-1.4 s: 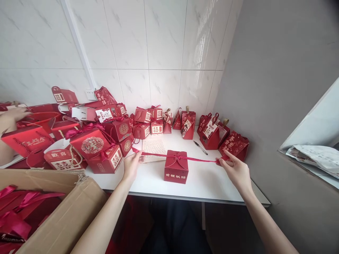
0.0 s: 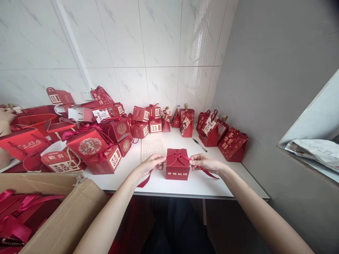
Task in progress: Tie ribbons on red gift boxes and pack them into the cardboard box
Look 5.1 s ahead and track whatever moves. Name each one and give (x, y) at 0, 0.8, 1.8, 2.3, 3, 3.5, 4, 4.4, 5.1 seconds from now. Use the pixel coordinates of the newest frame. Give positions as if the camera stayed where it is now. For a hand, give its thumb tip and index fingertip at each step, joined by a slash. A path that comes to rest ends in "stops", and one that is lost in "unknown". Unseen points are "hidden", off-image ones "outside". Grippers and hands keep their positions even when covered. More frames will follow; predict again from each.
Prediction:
left hand: (168, 158)/(165, 164) (165, 159)/(162, 163) (174, 153)/(172, 154) (176, 146)/(176, 151) (175, 157)/(176, 158) (175, 151)/(178, 158) (174, 149)/(179, 149) (172, 150)/(176, 154) (173, 155)/(172, 158)
right hand: (189, 163)/(193, 166) (193, 158)/(195, 163) (178, 152)/(178, 148) (177, 154)/(176, 154) (178, 153)/(182, 153) (180, 153)/(181, 155) (180, 156)/(179, 158) (185, 152)/(183, 156) (186, 152)/(192, 165)

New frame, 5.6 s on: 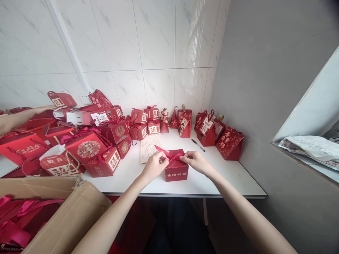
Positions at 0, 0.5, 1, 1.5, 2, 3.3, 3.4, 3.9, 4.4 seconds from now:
left hand: (167, 159)/(165, 162) (166, 160)/(164, 163) (168, 160)/(172, 160) (172, 161)/(176, 161) (175, 161)/(176, 163) (175, 161)/(181, 157) (175, 161)/(181, 157) (168, 158)/(166, 158) (169, 159)/(162, 167)
right hand: (179, 157)/(185, 163) (183, 157)/(188, 163) (174, 151)/(173, 153) (172, 152)/(173, 155) (176, 144)/(177, 149) (187, 154)/(194, 162) (184, 159)/(193, 165) (181, 158)/(188, 165) unknown

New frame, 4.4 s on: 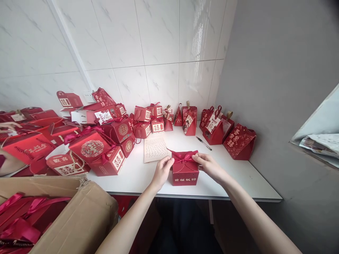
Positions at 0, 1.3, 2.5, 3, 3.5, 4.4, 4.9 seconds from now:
red gift box with gold lettering and ribbon: (185, 169) (168, 177) (178, 171) (176, 168) (174, 169) (173, 170) (175, 173)
left hand: (174, 159)/(167, 167) (161, 172)/(153, 162) (162, 170)/(166, 168) (158, 160)/(161, 157) (161, 166)/(164, 165) (168, 190)/(178, 183) (175, 159)/(177, 162)

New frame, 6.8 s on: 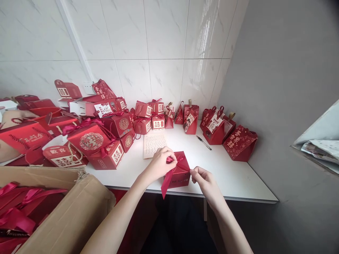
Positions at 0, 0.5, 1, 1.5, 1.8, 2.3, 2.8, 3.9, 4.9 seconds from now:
red gift box with gold lettering and ribbon: (177, 171) (177, 171) (177, 171) (176, 171) (176, 171) (176, 170) (176, 171) (177, 169) (183, 165)
left hand: (175, 161)/(176, 163) (174, 161)/(175, 164) (176, 159)/(176, 161) (169, 152)/(164, 160) (168, 153)/(163, 162) (166, 154)/(161, 163) (167, 154)/(162, 164) (168, 155)/(163, 164) (175, 158)/(171, 159)
right hand: (191, 169)/(196, 181) (194, 174)/(198, 184) (198, 147)/(196, 159) (179, 151)/(190, 158) (183, 153)/(187, 161) (185, 153)/(188, 162) (184, 156)/(186, 157) (166, 189)/(163, 196) (181, 177)/(194, 150)

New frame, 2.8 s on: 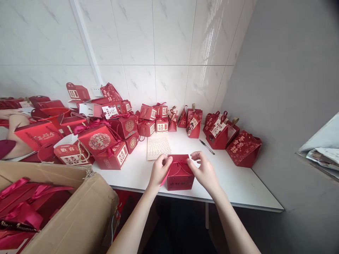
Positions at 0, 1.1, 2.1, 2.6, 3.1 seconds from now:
red gift box with gold lettering and ribbon: (180, 173) (181, 171) (187, 167) (193, 168) (197, 173)
left hand: (172, 156)/(166, 165) (173, 157)/(167, 165) (179, 160)/(175, 161) (189, 175)/(192, 175) (195, 189)/(206, 193)
right hand: (189, 159)/(190, 159) (170, 190)/(167, 196) (185, 179)/(198, 153) (191, 179)/(213, 157) (193, 185)/(228, 161)

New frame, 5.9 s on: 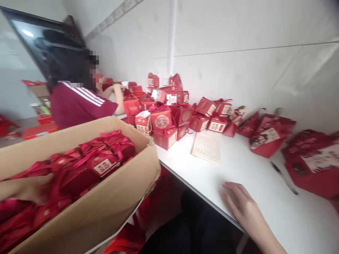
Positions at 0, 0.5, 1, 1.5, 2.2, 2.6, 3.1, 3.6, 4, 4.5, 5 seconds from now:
black pen: (284, 178) (284, 178) (283, 176) (241, 150) (215, 155) (212, 154) (213, 152) (218, 167) (243, 166) (286, 177) (289, 192)
paper notepad with handwriting: (207, 146) (207, 146) (208, 150) (209, 155) (206, 151) (205, 149) (205, 148) (205, 147) (239, 145) (253, 152) (251, 149)
red gift box with round gold emblem: (162, 120) (162, 120) (162, 120) (162, 120) (162, 120) (162, 120) (162, 120) (162, 120) (162, 120) (160, 121) (183, 119)
right hand: (228, 194)/(225, 190) (272, 171)/(280, 168) (283, 178)/(284, 172) (253, 154)/(244, 160) (204, 163)/(211, 170) (203, 164)/(211, 171) (205, 163)/(213, 170) (203, 176)/(204, 168) (233, 164)/(229, 161) (273, 174)/(263, 170) unknown

